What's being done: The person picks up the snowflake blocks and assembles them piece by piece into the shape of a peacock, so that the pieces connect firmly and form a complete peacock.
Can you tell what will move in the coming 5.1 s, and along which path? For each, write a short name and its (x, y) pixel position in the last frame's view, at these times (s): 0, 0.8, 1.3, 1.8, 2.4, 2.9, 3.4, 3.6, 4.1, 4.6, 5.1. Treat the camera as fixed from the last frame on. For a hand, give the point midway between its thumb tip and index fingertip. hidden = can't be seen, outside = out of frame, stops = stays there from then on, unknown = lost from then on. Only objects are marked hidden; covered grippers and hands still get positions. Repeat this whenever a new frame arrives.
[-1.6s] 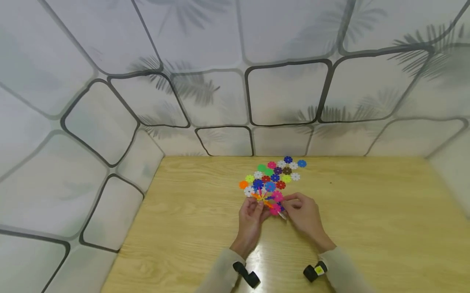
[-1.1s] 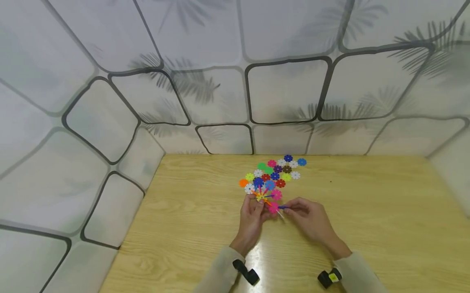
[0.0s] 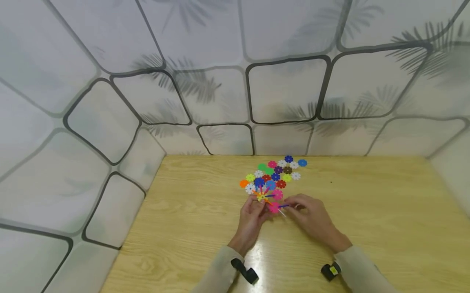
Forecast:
dark blue snowflake block: (283, 206) (284, 206) (288, 203) (289, 205) (288, 207) (290, 206) (289, 210) (289, 210) (293, 211) (292, 210) (289, 206)
white snowflake block: (296, 176) (296, 176) (296, 176) (294, 186) (297, 198) (291, 198) (292, 199) (291, 199) (294, 201) (292, 201) (290, 200)
left hand: (264, 200) (264, 203) (266, 203) (266, 204) (266, 203) (267, 205) (268, 205) (268, 206) (271, 209) (271, 209) (269, 205)
right hand: (284, 206) (284, 207) (289, 192) (293, 187) (300, 200) (295, 203) (296, 203) (295, 203) (295, 204) (292, 202) (291, 202)

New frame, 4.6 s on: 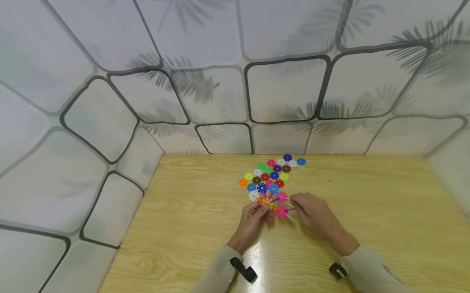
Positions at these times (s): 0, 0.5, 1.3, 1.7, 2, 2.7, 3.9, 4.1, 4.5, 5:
dark blue snowflake block: (290, 209) (287, 206) (287, 206) (287, 209) (286, 209) (285, 211) (287, 211) (286, 212) (282, 214) (282, 217)
white snowflake block: (291, 201) (289, 200) (288, 200) (288, 204) (288, 204) (286, 206) (287, 204) (287, 205) (284, 207) (283, 211)
yellow snowflake block: (283, 176) (283, 176) (284, 177) (293, 189) (291, 196) (287, 199) (289, 196) (289, 198) (288, 201) (287, 206)
red snowflake block: (279, 183) (279, 183) (279, 183) (279, 183) (279, 183) (279, 183) (281, 186) (284, 189) (288, 193) (286, 198)
right hand: (291, 202) (290, 202) (283, 178) (291, 191) (294, 197) (290, 201) (281, 189) (283, 191) (289, 194) (287, 200)

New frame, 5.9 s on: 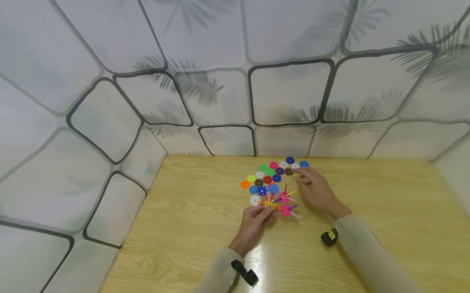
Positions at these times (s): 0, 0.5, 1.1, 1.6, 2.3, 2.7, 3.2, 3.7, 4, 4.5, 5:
multicolored snowflake block peacock assembly: (272, 202) (274, 203) (277, 206) (280, 208) (279, 208) (282, 210) (280, 211) (277, 206) stops
dark blue snowflake block: (294, 207) (295, 210) (297, 216) (294, 224) (293, 224) (294, 228) (294, 229) (290, 221) (289, 220) (287, 223) (285, 225)
white snowflake block: (292, 199) (294, 203) (297, 208) (295, 217) (295, 217) (296, 223) (296, 223) (292, 215) (291, 215) (290, 218) (287, 220)
yellow snowflake block: (292, 193) (293, 196) (297, 203) (297, 212) (298, 212) (301, 218) (300, 218) (296, 210) (295, 210) (295, 214) (292, 216)
red snowflake block: (286, 189) (288, 191) (292, 197) (296, 206) (297, 206) (300, 211) (299, 211) (294, 204) (294, 204) (295, 207) (293, 209)
light blue snowflake block: (304, 164) (305, 173) (298, 183) (293, 195) (295, 198) (298, 201) (295, 202) (292, 199) (292, 198) (294, 202) (292, 205)
white snowflake block: (295, 166) (295, 166) (295, 166) (295, 166) (295, 166) (295, 166) (295, 166) (295, 166) (295, 166) (298, 181) (293, 196)
right hand: (294, 176) (303, 174) (297, 185) (292, 197) (297, 200) (297, 204) (295, 205) (299, 196) (296, 170) (296, 182) (294, 197)

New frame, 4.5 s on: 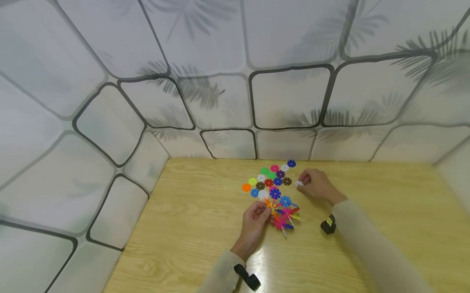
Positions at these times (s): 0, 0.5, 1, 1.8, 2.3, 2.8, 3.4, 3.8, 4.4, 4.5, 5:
dark blue snowflake block: (289, 226) (286, 228) (285, 231) (288, 235) (285, 229) (285, 230) (283, 230) (282, 231) (281, 233) (281, 233) (286, 232)
white snowflake block: (291, 221) (288, 223) (288, 226) (291, 230) (288, 224) (288, 224) (286, 225) (286, 227) (284, 230) (285, 230) (289, 225)
yellow snowflake block: (296, 216) (293, 219) (293, 223) (297, 226) (293, 219) (293, 220) (291, 222) (291, 223) (290, 227) (291, 227) (295, 223)
red snowflake block: (296, 210) (294, 212) (295, 216) (298, 218) (293, 213) (295, 213) (292, 215) (292, 217) (292, 219) (293, 219) (296, 215)
white snowflake block: (299, 184) (294, 198) (294, 200) (297, 205) (293, 199) (294, 200) (293, 201) (294, 204) (294, 208) (294, 208) (295, 203)
brown snowflake block: (287, 181) (287, 181) (287, 181) (287, 181) (287, 181) (288, 182) (289, 196) (288, 200) (286, 203) (287, 202) (288, 198)
right hand: (297, 185) (295, 200) (295, 201) (297, 207) (293, 191) (286, 185) (292, 194) (290, 199) (290, 203) (290, 201) (291, 167)

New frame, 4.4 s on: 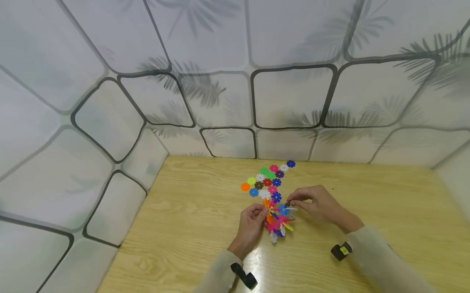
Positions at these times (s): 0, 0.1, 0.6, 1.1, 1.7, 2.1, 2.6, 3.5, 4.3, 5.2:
light blue snowflake block: hidden hidden (294, 210) (295, 211) (295, 212) (295, 213) (296, 217) (295, 217) stops
dark blue snowflake block: (291, 164) (291, 164) (291, 164) (294, 170) (298, 179) (290, 190) (290, 197) (290, 199) stops
white snowflake block: (283, 168) (283, 168) (283, 168) (287, 174) (286, 177) (286, 177) (286, 177) (286, 177) (288, 182) (294, 192)
right hand: (289, 203) (289, 201) (291, 168) (291, 176) (297, 180) (292, 190) (291, 198) (290, 199) (289, 182) (294, 193)

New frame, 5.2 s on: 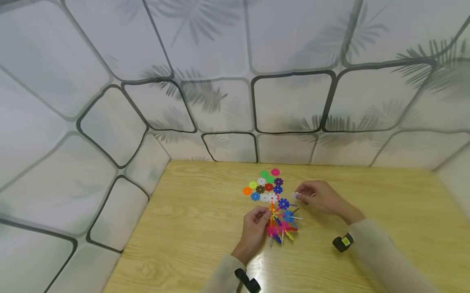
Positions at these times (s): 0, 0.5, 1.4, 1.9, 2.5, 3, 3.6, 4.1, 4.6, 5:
white snowflake block: (283, 236) (282, 237) (281, 240) (282, 242) (283, 237) (282, 238) (282, 238) (280, 238) (278, 241) (276, 243)
yellow snowflake block: (289, 235) (289, 236) (288, 240) (289, 242) (290, 237) (289, 238) (289, 237) (286, 238) (285, 241) (282, 244)
red snowflake block: (293, 230) (292, 230) (291, 235) (293, 236) (293, 232) (292, 231) (292, 230) (291, 232) (289, 235) (287, 239)
light blue snowflake block: (295, 224) (294, 224) (294, 230) (295, 231) (295, 227) (294, 226) (294, 225) (293, 227) (292, 231) (289, 234)
white snowflake block: (297, 217) (297, 218) (297, 222) (298, 225) (298, 219) (297, 220) (298, 219) (296, 220) (295, 224) (294, 229)
brown snowflake block: (296, 210) (295, 210) (296, 215) (297, 217) (296, 212) (295, 212) (295, 212) (295, 212) (295, 217) (294, 221)
dark blue snowflake block: (293, 205) (292, 205) (293, 209) (294, 210) (293, 207) (293, 208) (293, 207) (293, 208) (293, 212) (294, 217)
white snowflake block: (295, 195) (291, 199) (291, 202) (291, 204) (290, 200) (290, 202) (292, 200) (291, 201) (292, 204) (294, 210)
blue snowflake block: (278, 190) (278, 190) (278, 190) (278, 190) (278, 190) (278, 191) (289, 187) (288, 197) (288, 200) (288, 206)
right hand: (295, 196) (292, 200) (291, 201) (291, 203) (294, 191) (276, 192) (289, 187) (290, 195) (289, 198) (289, 202)

